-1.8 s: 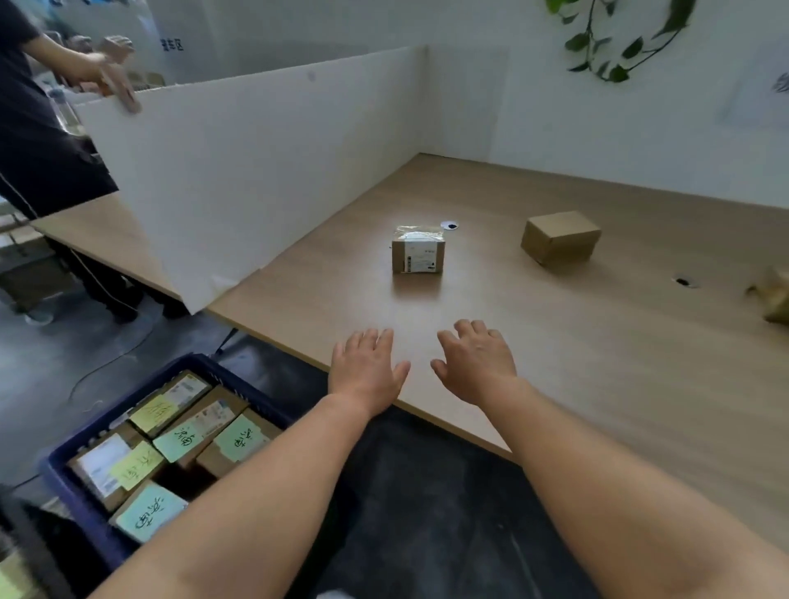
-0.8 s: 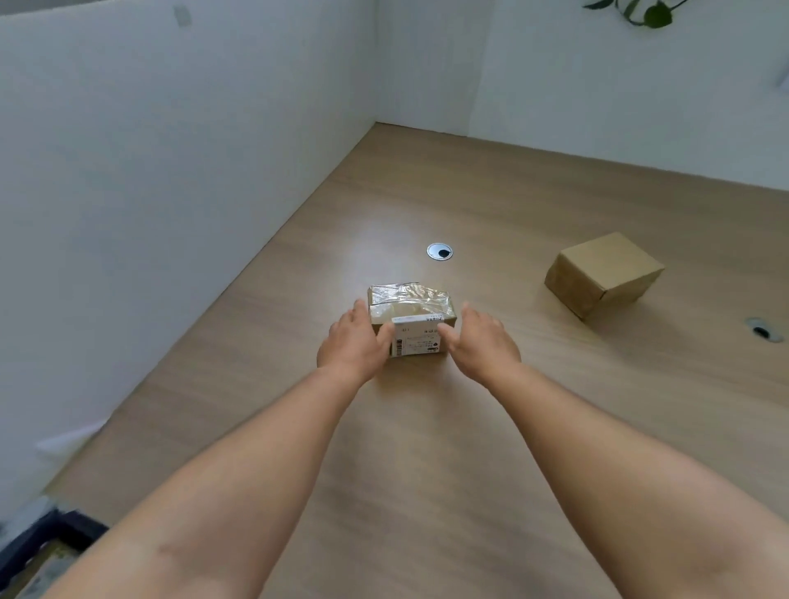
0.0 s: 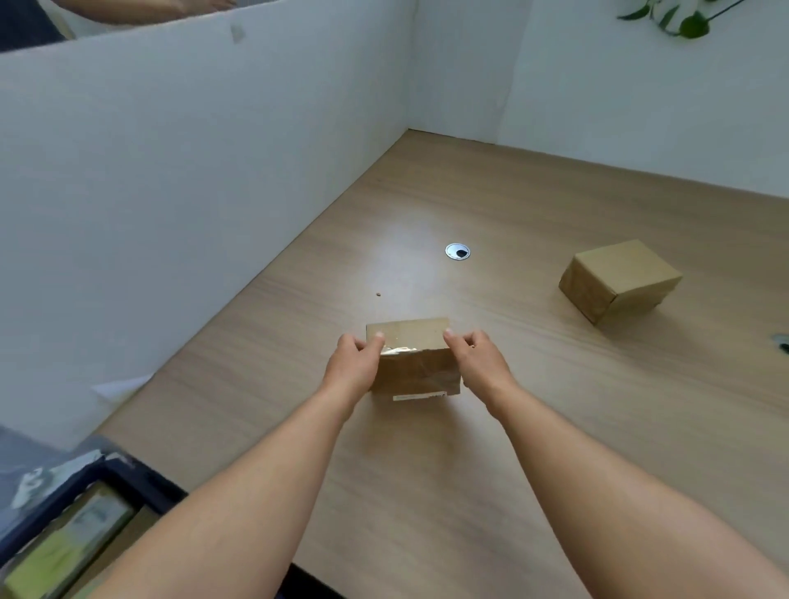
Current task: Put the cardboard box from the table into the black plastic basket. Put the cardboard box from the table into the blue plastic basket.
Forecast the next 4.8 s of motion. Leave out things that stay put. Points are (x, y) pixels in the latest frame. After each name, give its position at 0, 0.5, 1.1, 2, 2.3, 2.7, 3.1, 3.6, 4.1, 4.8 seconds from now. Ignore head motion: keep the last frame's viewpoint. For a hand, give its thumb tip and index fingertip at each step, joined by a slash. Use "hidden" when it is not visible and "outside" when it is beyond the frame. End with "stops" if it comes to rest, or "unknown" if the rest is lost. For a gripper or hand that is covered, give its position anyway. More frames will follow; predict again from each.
small taped cardboard box with green note: (413, 358) (411, 453) (319, 533) outside outside outside outside outside stops
left hand: (380, 336)/(371, 350) (389, 461)/(371, 441) (253, 590)/(244, 556) outside outside outside outside outside outside outside
right hand: (446, 331)/(452, 346) (450, 455)/(443, 410) (365, 545)/(368, 451) outside outside outside outside outside outside outside

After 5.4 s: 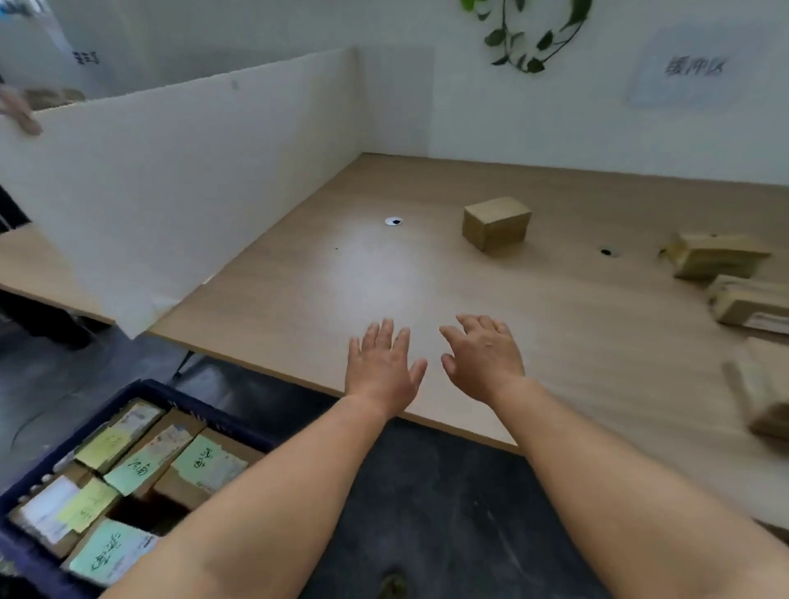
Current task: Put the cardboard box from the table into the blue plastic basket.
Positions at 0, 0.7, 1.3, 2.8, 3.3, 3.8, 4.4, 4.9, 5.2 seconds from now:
oblong cardboard box with green note: (764, 385) (764, 385) outside (521, 333) (406, 356) (255, 428) (197, 466) (166, 479) (112, 483)
left hand: (423, 353)/(403, 317) (621, 334)/(606, 305) outside/(747, 346) (511, 349)/(498, 333) (391, 376)/(377, 350) (230, 453)/(181, 449) (172, 480)/(132, 499) (163, 488)/(108, 511) (98, 496)/(66, 494)
right hand: (442, 349)/(442, 322) (656, 338)/(666, 314) outside (543, 337)/(541, 326) (422, 362)/(426, 297) (284, 413)/(297, 394) (211, 456)/(211, 433) (181, 456)/(186, 445) (129, 468)/(129, 458)

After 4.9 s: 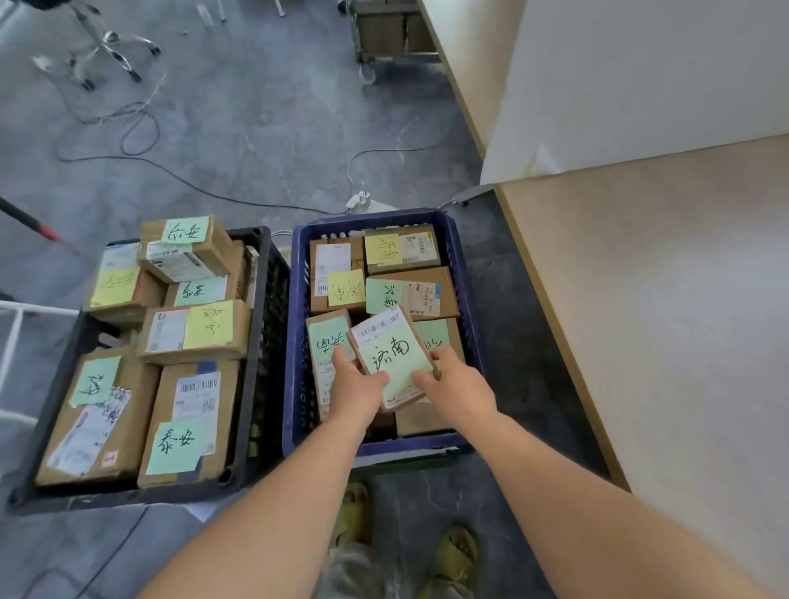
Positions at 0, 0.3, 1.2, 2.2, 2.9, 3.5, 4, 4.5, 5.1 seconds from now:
oblong cardboard box with green note: (391, 357) (365, 313) (325, 242) hidden hidden hidden hidden hidden hidden
left hand: (382, 375)/(341, 341) (345, 316)/(332, 286) (313, 252)/(306, 227) outside outside outside outside outside outside
right hand: (416, 368)/(427, 352) (377, 318)/(383, 304) (364, 269)/(370, 245) outside outside outside outside unknown

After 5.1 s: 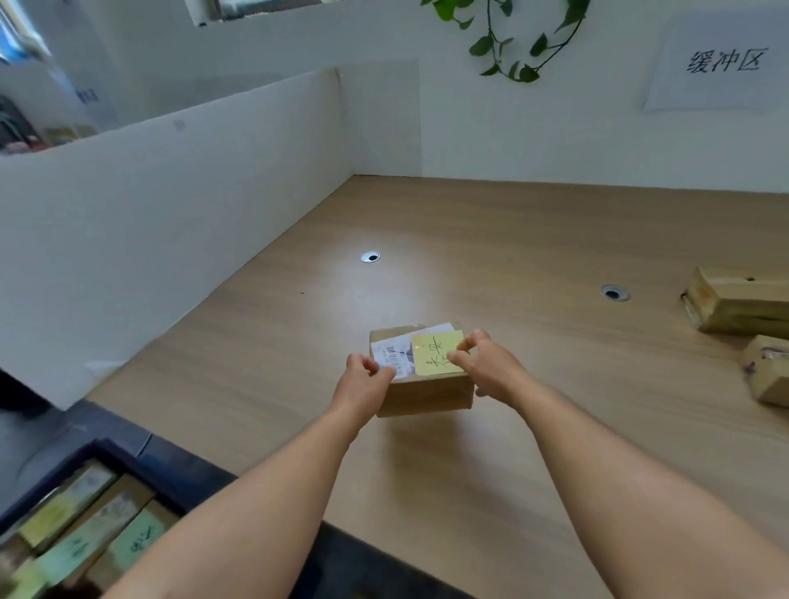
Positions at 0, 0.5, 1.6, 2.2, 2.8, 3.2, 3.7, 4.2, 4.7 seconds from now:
cardboard box with yellow note: (420, 369) (395, 383) (195, 439) (24, 520) (7, 528) (15, 528) stops
left hand: (388, 367)/(377, 369) (351, 391)/(338, 371) (168, 494)/(135, 444) outside outside outside (41, 476)/(42, 457) (204, 469)/(197, 423) (447, 463)/(431, 402)
right hand: (449, 353)/(458, 353) (428, 399)/(445, 332) (214, 451)/(202, 410) (33, 529)/(20, 489) (22, 524)/(4, 500) (27, 520)/(18, 500) (78, 455)/(106, 436) (233, 457)/(261, 423) (496, 483)/(521, 427)

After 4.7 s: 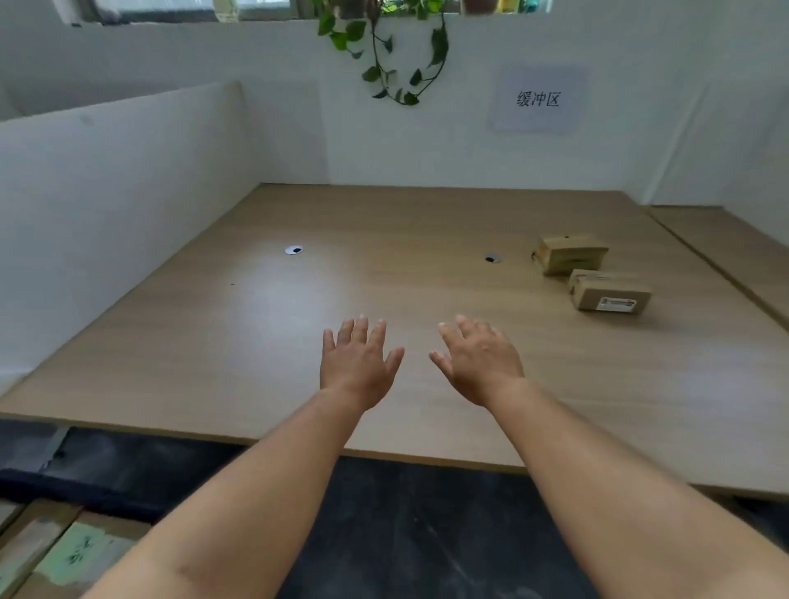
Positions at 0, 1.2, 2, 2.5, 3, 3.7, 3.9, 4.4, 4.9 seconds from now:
flat taped cardboard box with green note: (609, 291) (623, 260) (598, 275) (589, 289) (558, 302) (443, 336) (384, 364) (218, 443) (86, 545)
left hand: (398, 342)/(380, 312) (599, 275)/(583, 260) (565, 268)/(555, 281) (540, 294)/(533, 281) (513, 320)/(494, 307) (424, 351)/(384, 322) (367, 372)/(329, 346) (188, 461)/(170, 447) (50, 585)/(16, 568)
right hand: (431, 346)/(442, 316) (631, 287)/(645, 281) (605, 274)/(613, 287) (605, 293)/(595, 280) (575, 312)/(568, 278) (447, 341)/(460, 326) (389, 349)/(407, 344) (227, 413)/(221, 380) (112, 499)/(100, 468)

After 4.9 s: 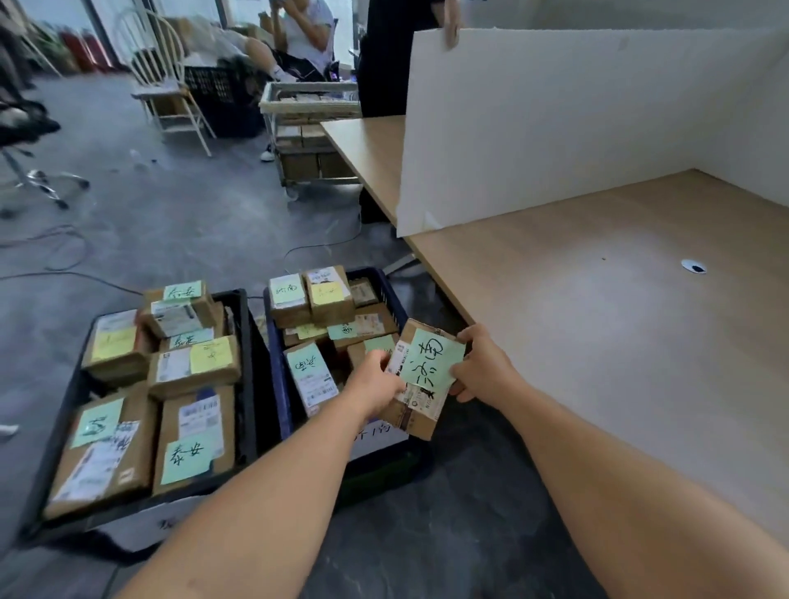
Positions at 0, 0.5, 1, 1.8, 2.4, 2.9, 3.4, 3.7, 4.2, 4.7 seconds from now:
flat taped cardboard box with green note: (422, 378) (375, 338) (370, 319) (363, 291) (361, 287) (361, 287) (361, 287) hidden hidden hidden
left hand: (400, 384)/(390, 354) (363, 327)/(331, 320) (357, 320)/(335, 304) (369, 306)/(368, 304) (393, 287)/(383, 269) (509, 311)/(500, 275) outside outside outside outside
right hand: (453, 367)/(459, 340) (404, 322)/(413, 312) (397, 302)/(396, 292) (382, 300)/(371, 281) (419, 294)/(415, 279) (543, 319)/(553, 291) outside outside outside outside

